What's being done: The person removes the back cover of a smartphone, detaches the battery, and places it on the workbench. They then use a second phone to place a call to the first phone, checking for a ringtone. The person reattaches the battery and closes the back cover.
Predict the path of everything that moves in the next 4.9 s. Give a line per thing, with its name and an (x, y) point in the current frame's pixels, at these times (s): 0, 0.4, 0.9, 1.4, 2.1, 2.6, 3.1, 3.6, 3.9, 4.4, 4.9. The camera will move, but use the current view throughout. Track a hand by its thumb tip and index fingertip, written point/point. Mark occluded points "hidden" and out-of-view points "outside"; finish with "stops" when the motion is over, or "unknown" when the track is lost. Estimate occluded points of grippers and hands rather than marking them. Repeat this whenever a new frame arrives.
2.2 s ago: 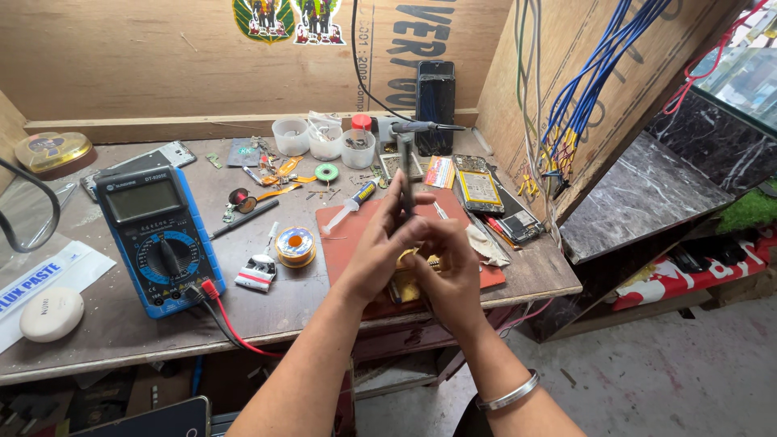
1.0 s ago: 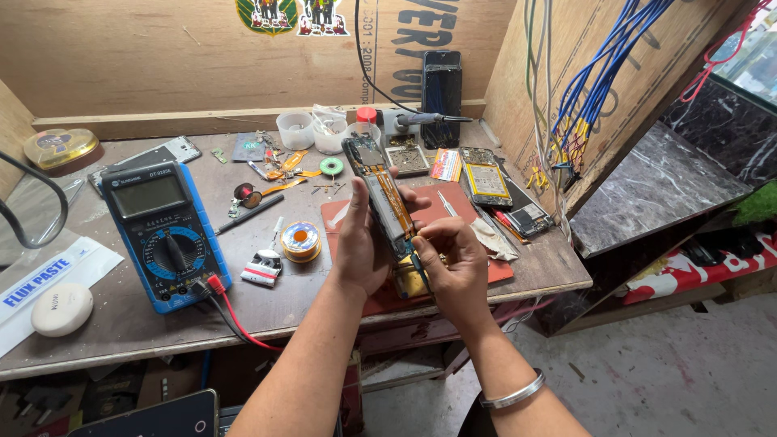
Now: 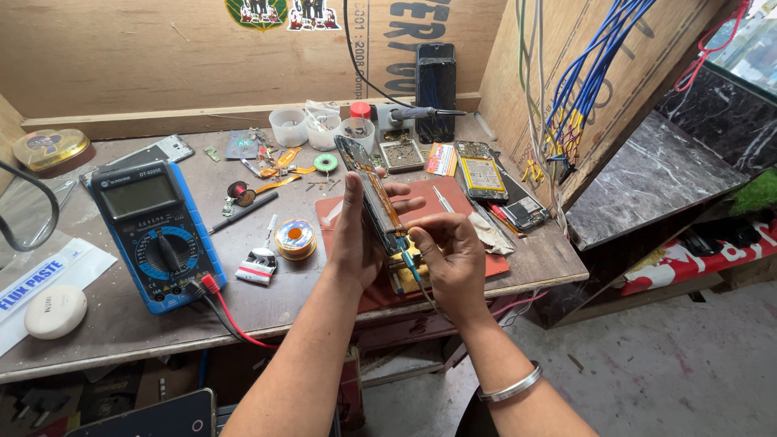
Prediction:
opened smartphone with orange flex cables and attached charging lead: (371, 194) (370, 196) (371, 196) (375, 196) (374, 192) (388, 195) (410, 214) stops
left hand: (347, 178)/(383, 169) (348, 177)/(379, 175) (350, 178)/(378, 179) (359, 177)/(381, 178) (340, 172)/(393, 164) (353, 175)/(413, 176) (422, 218)/(428, 206) (428, 223)/(433, 210) stops
right hand: (415, 233)/(423, 224) (408, 234)/(416, 231) (406, 235)/(414, 231) (406, 239)/(413, 235) (422, 235)/(427, 229) (424, 237)/(439, 223) (429, 231)/(436, 216) (441, 227)/(439, 236) (432, 229)/(433, 235) (431, 231)/(431, 224) (432, 233)/(430, 226)

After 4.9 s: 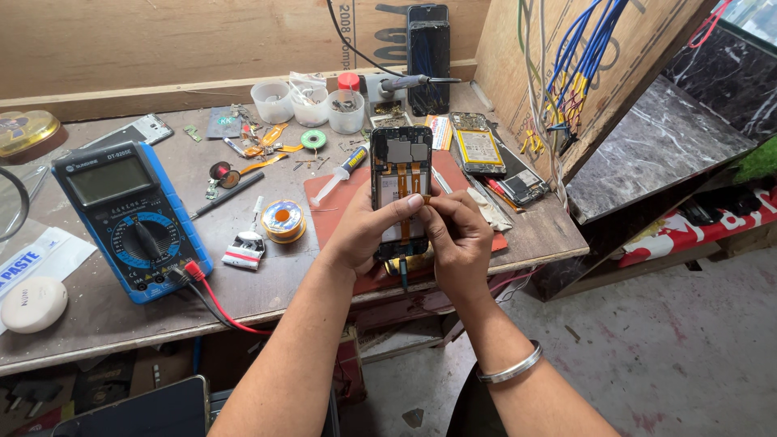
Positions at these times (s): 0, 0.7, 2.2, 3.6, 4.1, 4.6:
opened smartphone with orange flex cables and attached charging lead: (401, 192) (381, 188) (356, 181) stops
left hand: (415, 200)/(428, 186) (349, 153)/(398, 164) (306, 155)/(375, 152) (338, 153)/(370, 166) (331, 150)/(375, 166) (332, 150)/(373, 166)
right hand: (425, 211)/(422, 204) (443, 213)/(415, 215) (414, 203)/(402, 212) (403, 220)/(402, 205) (404, 219)/(409, 201) (405, 221)/(404, 205)

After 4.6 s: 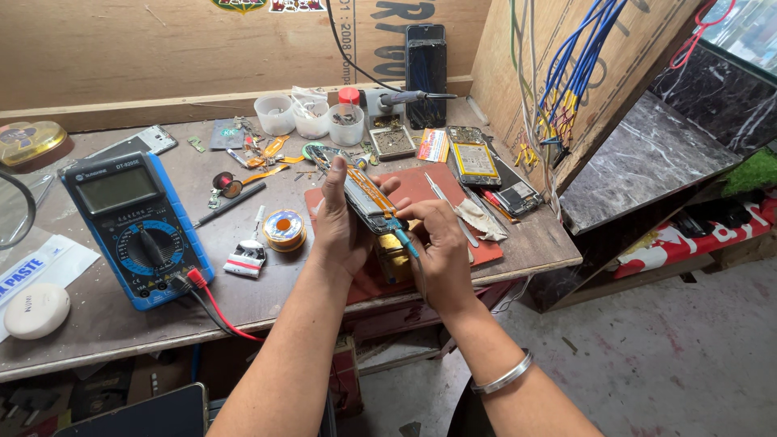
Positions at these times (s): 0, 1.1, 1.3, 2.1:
opened smartphone with orange flex cables and attached charging lead: (359, 191) (369, 177) (387, 180) (419, 217)
left hand: (334, 161)/(373, 177) (337, 165)/(385, 156) (356, 168)/(401, 163) (395, 202)/(434, 205)
right hand: (403, 230)/(402, 214) (411, 235)/(412, 219) (424, 220)/(424, 215) (445, 213)/(452, 210)

